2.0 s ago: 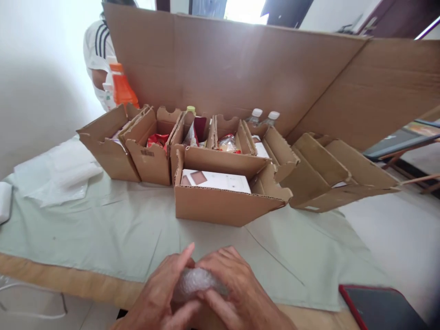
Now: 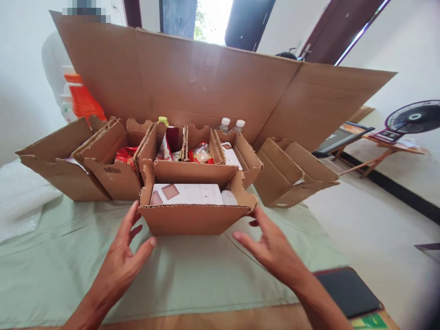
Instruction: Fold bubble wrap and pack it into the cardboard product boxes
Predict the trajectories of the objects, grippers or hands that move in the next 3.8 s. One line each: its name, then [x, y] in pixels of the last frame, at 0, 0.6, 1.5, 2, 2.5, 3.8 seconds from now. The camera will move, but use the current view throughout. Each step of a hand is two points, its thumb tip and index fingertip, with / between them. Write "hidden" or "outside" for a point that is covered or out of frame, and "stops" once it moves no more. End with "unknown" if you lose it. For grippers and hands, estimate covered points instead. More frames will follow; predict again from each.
cardboard box with white carton: [194, 202] [140, 216] [278, 238] [293, 226] [289, 206] [283, 174]
cardboard box with white carton: [238, 158] [238, 158] [238, 158] [238, 158] [238, 158] [251, 202]
left hand: [152, 231]/[140, 202] [121, 261]/[105, 223] outside/[269, 287] outside/[300, 280] [297, 309]/[301, 255] outside/[218, 329]
right hand: [239, 223]/[240, 205] [203, 239]/[201, 219] [307, 217]/[297, 199] [323, 203]/[299, 188] unknown

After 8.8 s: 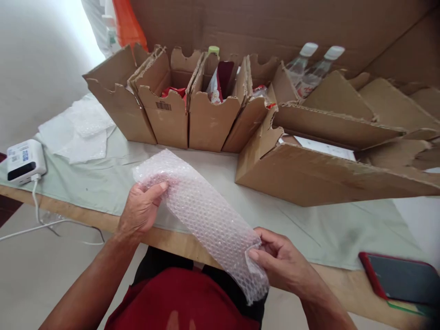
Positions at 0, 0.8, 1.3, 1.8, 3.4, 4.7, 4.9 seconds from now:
bubble wrap strip: [205, 218] [213, 216] [220, 208] [226, 214] [212, 227] [198, 194] [198, 195]
left hand: [170, 180]/[166, 173] [170, 171]/[165, 157] [163, 200]/[164, 188] [191, 198]/[192, 198] [198, 160]/[203, 145] [183, 224]/[183, 204] [187, 239]/[194, 226]
right hand: [248, 251]/[245, 251] [261, 234]/[257, 217] [272, 209]/[268, 201] [291, 227]/[286, 216] [221, 292]/[214, 270] [219, 239]/[204, 232] [218, 235]/[204, 230]

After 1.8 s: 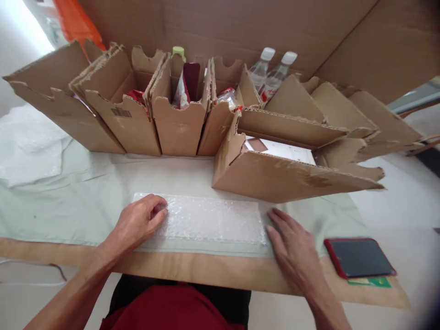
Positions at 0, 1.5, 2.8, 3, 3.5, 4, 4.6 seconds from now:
bubble wrap strip: [203, 220] [186, 239] [171, 204] [172, 205] [170, 200] [168, 201] [169, 204]
left hand: [164, 209]/[166, 208] [167, 168]/[172, 150] [154, 241]/[153, 219] [160, 257]/[166, 242] [156, 224]/[161, 212] [155, 213]/[161, 202] [157, 210]/[160, 197]
right hand: [265, 224]/[260, 213] [200, 308]/[192, 284] [196, 249]/[180, 244] [194, 246]/[179, 243] [188, 241]/[178, 235] [185, 226]/[178, 214] [184, 220]/[179, 205]

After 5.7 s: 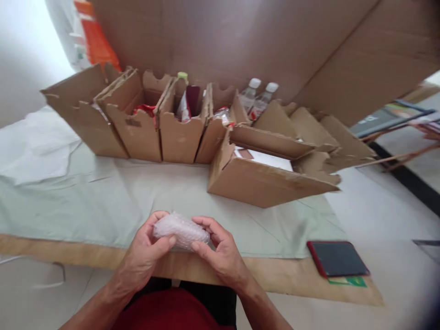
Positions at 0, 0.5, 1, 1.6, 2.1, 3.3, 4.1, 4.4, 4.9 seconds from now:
bubble wrap strip: [181, 232] [371, 159] [312, 162] [306, 164] [289, 124] stops
cardboard box with white carton: [265, 171] [265, 171] [265, 171] [265, 171] [265, 171] [250, 186] [284, 160] [279, 149] [274, 128]
left hand: [178, 233]/[172, 221] [205, 223]/[202, 218] [200, 228]/[206, 226] [204, 232]/[209, 230] [224, 203]/[210, 171] [221, 262]/[215, 217] [279, 253]/[275, 205] [274, 222]/[264, 187] [265, 210]/[263, 181]
right hand: [193, 244]/[192, 221] [376, 165]/[365, 162] [307, 162]/[303, 162] [301, 167]/[287, 169] [335, 198]/[338, 181] [287, 188]/[286, 173] [294, 178]/[274, 176] [283, 178]/[269, 174] [281, 179]/[269, 176]

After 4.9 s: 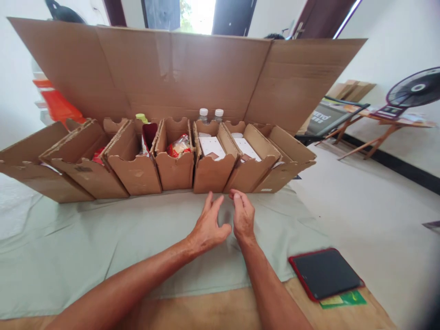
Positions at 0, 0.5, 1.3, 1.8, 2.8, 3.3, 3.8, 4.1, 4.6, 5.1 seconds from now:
bubble wrap strip: hidden hidden hidden hidden [2, 181] [2, 181] [2, 181] [5, 181] outside [125, 254]
cardboard box with snack bag: [175, 154] [178, 153] [239, 238] [231, 197] [224, 180] stops
left hand: [227, 228]/[223, 197] outside/[191, 301] [133, 264]/[130, 224] [174, 236]/[173, 203] [153, 299]/[166, 252] [59, 283]/[73, 260] [82, 273]/[95, 260] [81, 272]/[95, 259] [5, 279]/[40, 246] [88, 264]/[93, 244]
right hand: [236, 193]/[230, 191] [177, 169]/[172, 151] [315, 294]/[327, 260] [243, 228]/[249, 218] unknown

